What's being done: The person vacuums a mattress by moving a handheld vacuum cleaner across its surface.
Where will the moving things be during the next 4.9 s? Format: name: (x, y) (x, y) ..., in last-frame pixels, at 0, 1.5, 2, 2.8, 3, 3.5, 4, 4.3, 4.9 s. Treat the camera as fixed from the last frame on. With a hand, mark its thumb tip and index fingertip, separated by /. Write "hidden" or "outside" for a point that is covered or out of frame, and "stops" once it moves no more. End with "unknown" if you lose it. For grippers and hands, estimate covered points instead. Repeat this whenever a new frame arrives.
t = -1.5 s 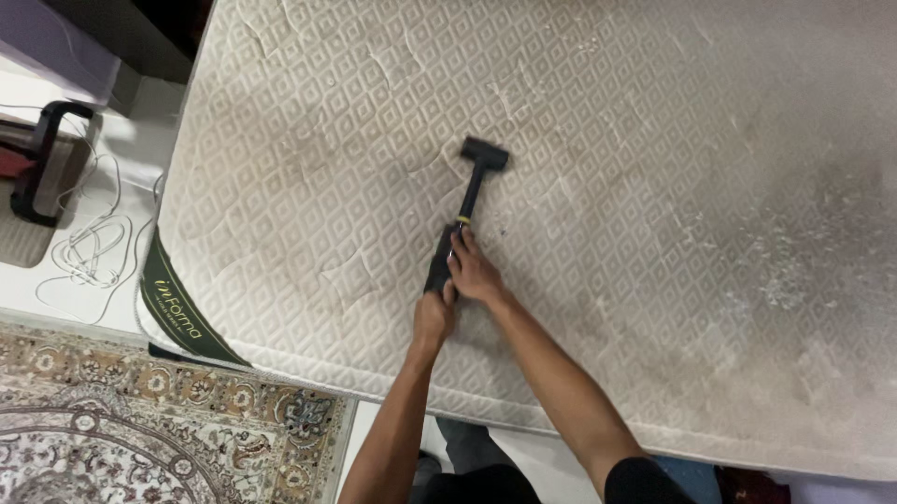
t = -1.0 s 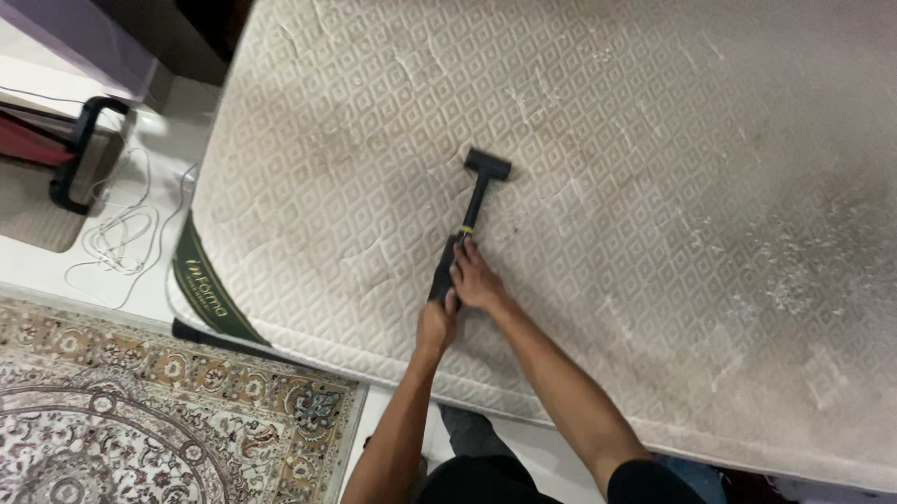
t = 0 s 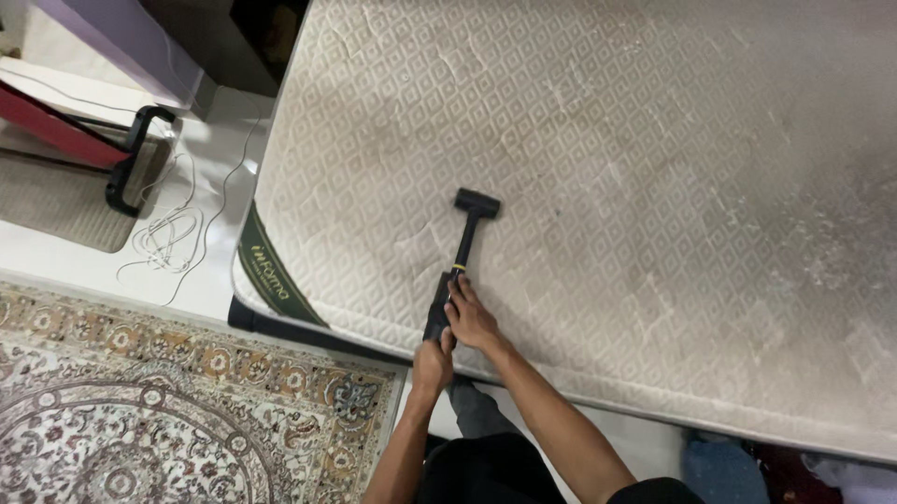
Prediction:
black handheld vacuum cleaner: (458, 270) (398, 316) (433, 211) (361, 289) (338, 325) (363, 261) (380, 196) (347, 258) (306, 314)
left hand: (448, 327)/(450, 344) (377, 383)/(376, 401) (414, 259)/(412, 280) (341, 356)/(343, 376) (316, 398)/(322, 412) (339, 321)/(345, 340) (356, 243)/(360, 263) (324, 319)/(331, 337) (280, 381)/(286, 400)
right hand: (447, 305)/(451, 280) (385, 356)/(394, 330) (421, 246)/(429, 226) (346, 330)/(354, 303) (322, 370)/(332, 340) (354, 300)/(362, 276) (369, 230)/(379, 211) (336, 297)/(345, 272) (293, 357)/(303, 328)

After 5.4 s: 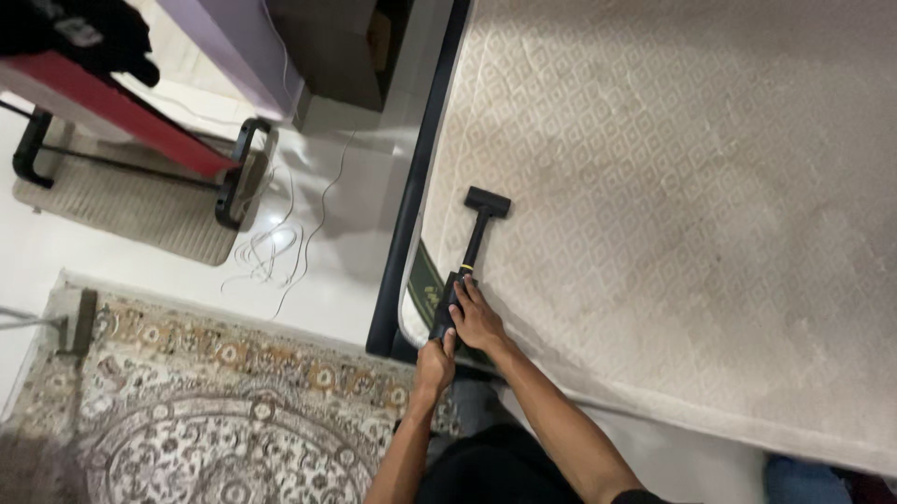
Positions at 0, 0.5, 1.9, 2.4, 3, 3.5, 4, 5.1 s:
black handheld vacuum cleaner: (465, 270) (474, 226) (442, 349) (457, 231) (451, 203) (419, 325) (431, 286) (428, 287)
left hand: (450, 329)/(446, 349) (459, 279)/(458, 301) (435, 402)/(449, 394) (426, 299)/(461, 270) (426, 261)/(459, 236) (392, 397)/(426, 362) (401, 352)/(440, 328) (392, 351)/(434, 328)
right hand: (453, 308)/(458, 283) (463, 266)/(468, 248) (430, 421)/(418, 447) (444, 296)/(434, 323) (435, 261)/(424, 287) (398, 400)/(383, 423) (408, 353)/(399, 374) (399, 357)/(384, 382)

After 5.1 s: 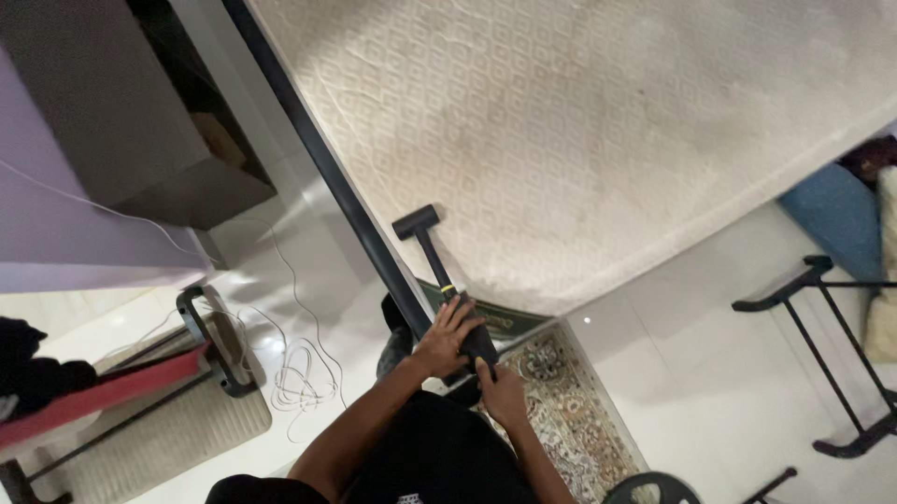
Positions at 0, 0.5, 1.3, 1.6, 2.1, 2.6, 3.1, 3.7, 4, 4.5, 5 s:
black handheld vacuum cleaner: (448, 291) (467, 320) (395, 168) (410, 228) (453, 344) (455, 267) (469, 192) (454, 356) (466, 355) (554, 240) (532, 270)
left hand: (468, 361)/(483, 317) (493, 389)/(499, 346) (411, 231)/(419, 200) (414, 301)/(433, 265) (444, 417)/(469, 386) (448, 335)/(467, 307) (455, 255)/(477, 233) (418, 421)/(453, 402) (430, 415)/(464, 400) (511, 289)/(548, 278) (492, 322)/(527, 309)
right hand: (480, 362)/(484, 389) (499, 387)/(502, 405) (408, 225)/(408, 251) (422, 297)/(423, 319) (452, 424)/(442, 450) (450, 338)/(440, 362) (459, 253)/(443, 279) (425, 433)/(404, 453) (437, 426)/(416, 443) (528, 293)/(504, 310) (503, 329)/(479, 344)

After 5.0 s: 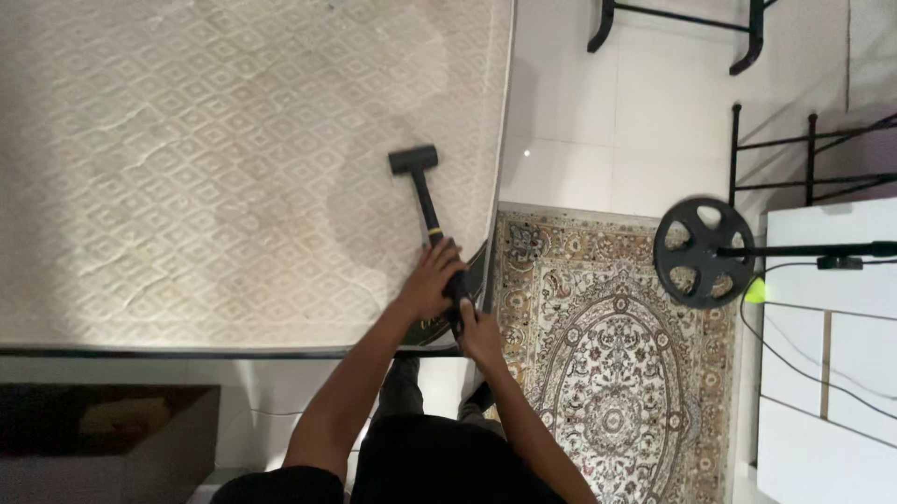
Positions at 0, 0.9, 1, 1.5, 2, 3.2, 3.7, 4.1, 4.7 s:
black handheld vacuum cleaner: (436, 235) (465, 351) (451, 338) (358, 267) (389, 301) (331, 243) (397, 296) (463, 340) (341, 317)
left hand: (452, 304)/(464, 268) (506, 402)/(503, 367) (491, 388)/(490, 353) (404, 308)/(398, 276) (440, 343)/(433, 309) (390, 278)/(377, 248) (456, 331)/(441, 301) (532, 368)/(509, 336) (413, 331)/(382, 307)
right hand: (464, 302)/(461, 329) (517, 402)/(525, 423) (503, 387)/(514, 407) (405, 309)/(421, 332) (445, 345)/(461, 367) (387, 278)/(411, 302) (463, 328)/(484, 340) (539, 360)/(557, 371) (410, 330)/(440, 335)

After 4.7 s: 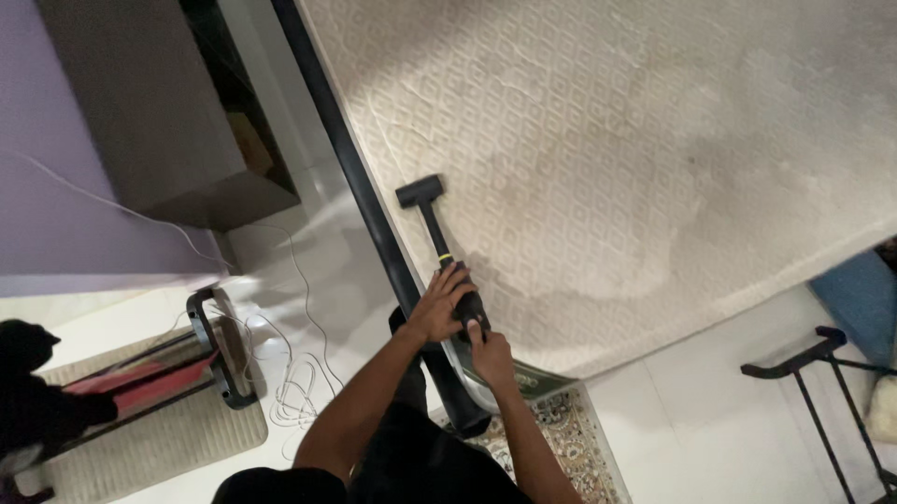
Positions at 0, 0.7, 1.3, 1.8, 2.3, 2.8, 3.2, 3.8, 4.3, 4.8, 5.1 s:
black handheld vacuum cleaner: (446, 260) (442, 259) (474, 345) (450, 248) (448, 270) (507, 381) (506, 367) (500, 232) (514, 298) (539, 398) (536, 343)
left hand: (468, 324)/(475, 288) (459, 323)/(472, 287) (497, 414)/(508, 373) (470, 309)/(479, 272) (466, 335)/(477, 295) (533, 451)/(543, 411) (527, 437)/(538, 400) (499, 296)/(518, 266) (518, 363)/(539, 333) (545, 476)/(566, 437) (538, 410)/(560, 378)
right hand: (470, 321)/(474, 348) (467, 326)/(470, 351) (507, 417)/(506, 438) (473, 304)/(475, 328) (473, 331)/(479, 354) (544, 456)/(544, 476) (537, 438)/(532, 456) (517, 291)/(505, 319) (534, 368)/(525, 394) (562, 480)/outside (554, 414)/(545, 431)

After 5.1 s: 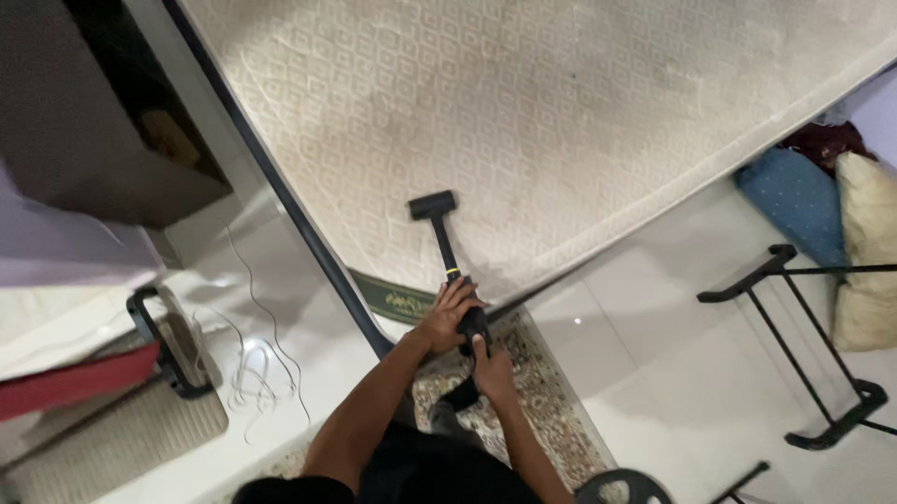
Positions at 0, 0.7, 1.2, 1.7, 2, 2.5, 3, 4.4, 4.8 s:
black handheld vacuum cleaner: (454, 274) (440, 225) (481, 338) (505, 285) (516, 216) (512, 261) (513, 331) (556, 275) (543, 276)
left hand: (466, 339)/(482, 304) (451, 286)/(465, 252) (493, 410)/(508, 370) (512, 351)/(531, 320) (517, 280)/(536, 251) (509, 330)/(531, 295) (512, 400)/(535, 369) (553, 339)/(574, 312) (518, 335)/(523, 316)
right hand: (475, 336)/(475, 357) (460, 280)/(461, 307) (508, 409)/(506, 434) (524, 354)/(518, 379) (533, 276)/(525, 302) (528, 327)/(517, 350) (532, 401)/(520, 423) (568, 339)/(554, 367) (537, 335)/(516, 346)

